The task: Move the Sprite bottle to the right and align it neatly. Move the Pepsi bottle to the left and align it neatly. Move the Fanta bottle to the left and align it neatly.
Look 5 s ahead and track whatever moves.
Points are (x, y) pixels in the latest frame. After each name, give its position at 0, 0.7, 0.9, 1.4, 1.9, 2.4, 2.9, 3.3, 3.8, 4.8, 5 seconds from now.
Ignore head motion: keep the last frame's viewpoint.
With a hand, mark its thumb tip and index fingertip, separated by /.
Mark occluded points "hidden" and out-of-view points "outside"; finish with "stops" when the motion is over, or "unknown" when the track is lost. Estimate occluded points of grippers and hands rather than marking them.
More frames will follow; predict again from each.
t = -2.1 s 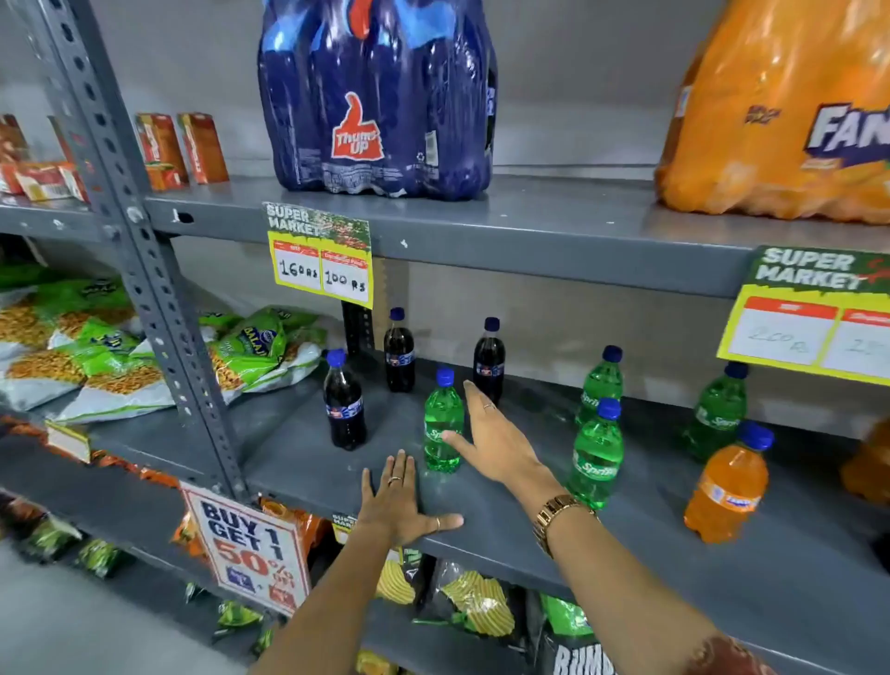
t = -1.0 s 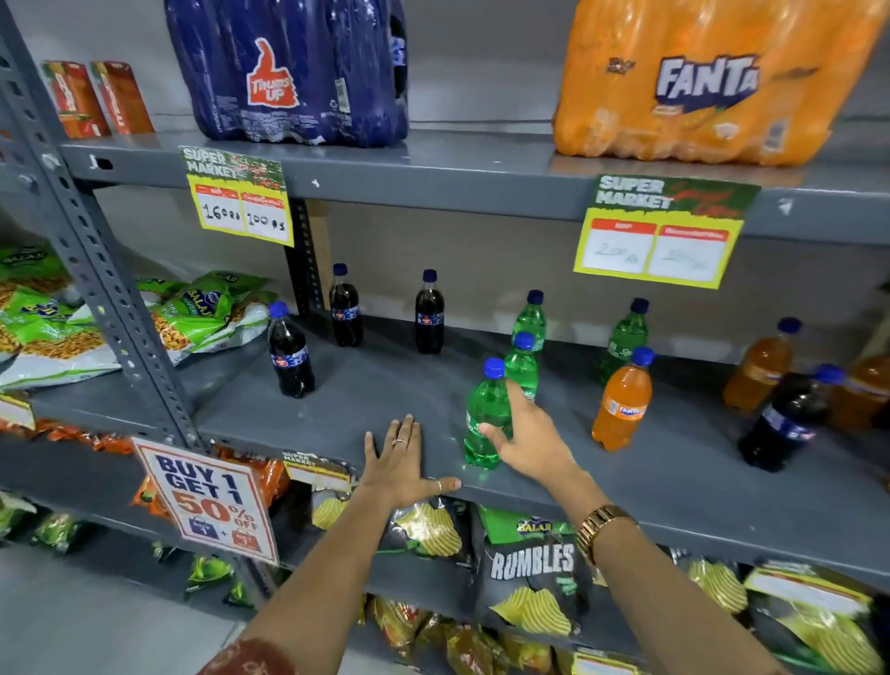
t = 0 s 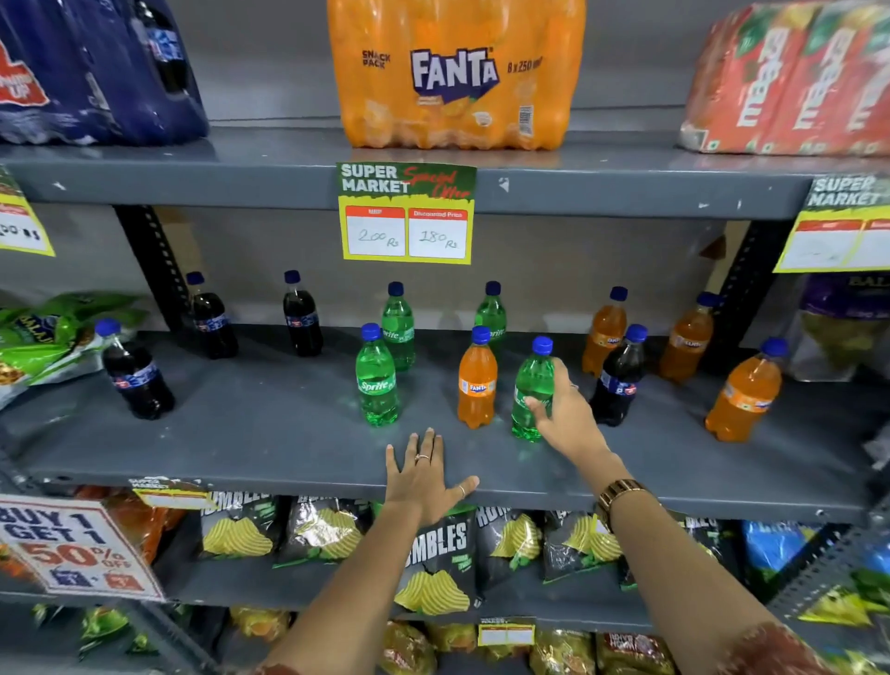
dark cola bottle: (619, 377) (621, 365) (622, 369) (609, 386) (523, 415) (392, 410) (297, 381) (268, 362) (260, 367) stops
left hand: (474, 474)/(436, 430) (475, 474)/(437, 429) (475, 474)/(437, 428) (475, 473)/(437, 428) (439, 484)/(408, 433) (315, 475)/(272, 428) (259, 479)/(210, 424) (259, 478)/(209, 424) (259, 477)/(209, 423) (373, 476)/(326, 436) (419, 487)/(372, 438)
right hand: (527, 401)/(550, 359) (586, 386)/(605, 371) (599, 389)/(646, 374) (576, 406)/(604, 397) (489, 441)/(520, 429) (352, 441)/(395, 431) (265, 413)/(313, 398) (239, 393)/(283, 379) (263, 398)/(292, 367) (452, 367)/(477, 325) (464, 379)/(486, 333)

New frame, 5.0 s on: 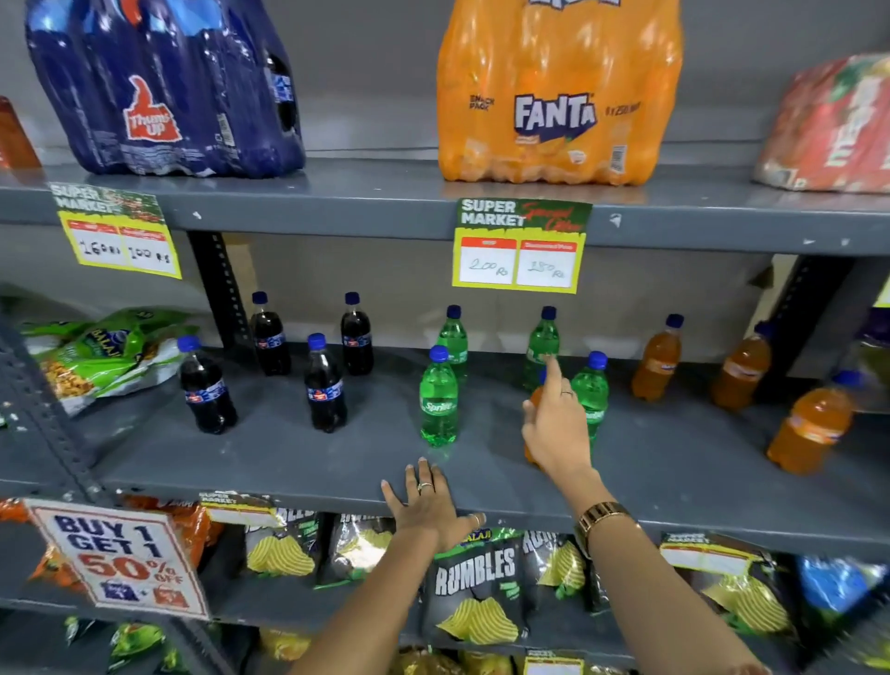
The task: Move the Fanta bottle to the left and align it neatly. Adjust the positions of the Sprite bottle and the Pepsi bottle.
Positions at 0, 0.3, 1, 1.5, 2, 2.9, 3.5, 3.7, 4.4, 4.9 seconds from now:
green Sprite bottle: (591, 394) (591, 394) (591, 394) (591, 394) (587, 404) (555, 408) stops
orange Fanta bottle: (537, 418) (613, 449) (695, 414) (700, 407) (700, 407) (700, 407) (700, 407) (702, 408) (708, 418) (708, 418)
left hand: (487, 511)/(435, 460) (553, 508)/(505, 463) (576, 509)/(529, 461) (576, 509)/(529, 462) (577, 510)/(528, 461) (577, 508)/(527, 461) (577, 508)/(528, 461) (577, 508)/(528, 461) (577, 507)/(527, 460) (554, 504)/(502, 454)
right hand: (534, 403)/(556, 358) (610, 423)/(633, 384) (685, 396)/(719, 360) (678, 385)/(718, 355) (576, 444)/(587, 418) (545, 454)/(558, 425) (661, 439)/(712, 443) (669, 437)/(709, 436) (664, 454)/(726, 452) (568, 457)/(592, 444)

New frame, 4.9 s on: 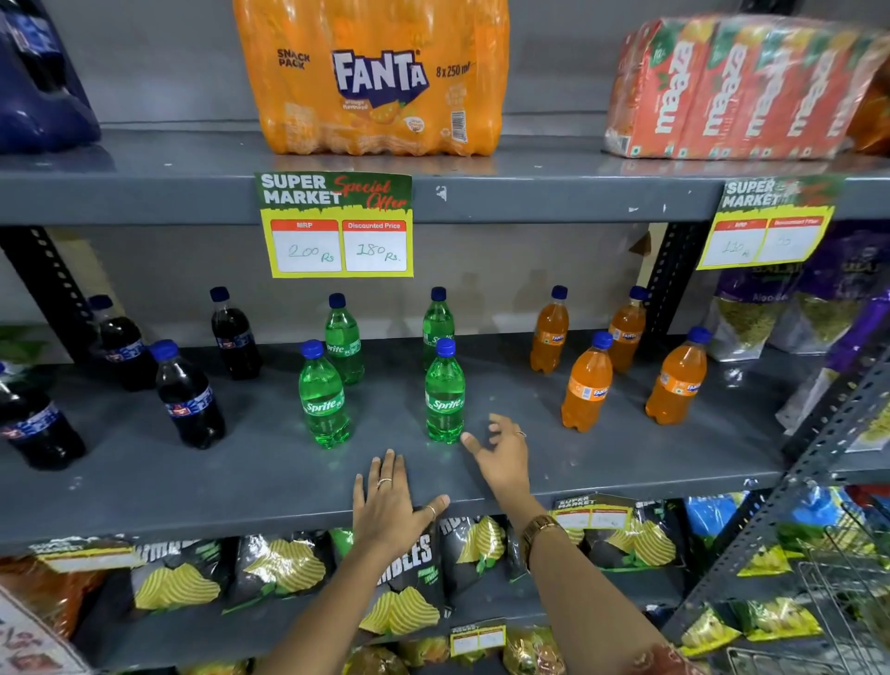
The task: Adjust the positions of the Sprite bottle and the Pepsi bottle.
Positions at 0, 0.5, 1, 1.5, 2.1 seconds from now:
left hand: (445, 490)/(395, 446) (417, 495)/(369, 449) (324, 492)/(269, 460) (202, 506)/(129, 471) (197, 513)/(126, 470)
right hand: (461, 439)/(485, 422) (435, 427)/(453, 408) (401, 456)/(413, 455) (262, 487)/(269, 466) (187, 448)/(217, 414)

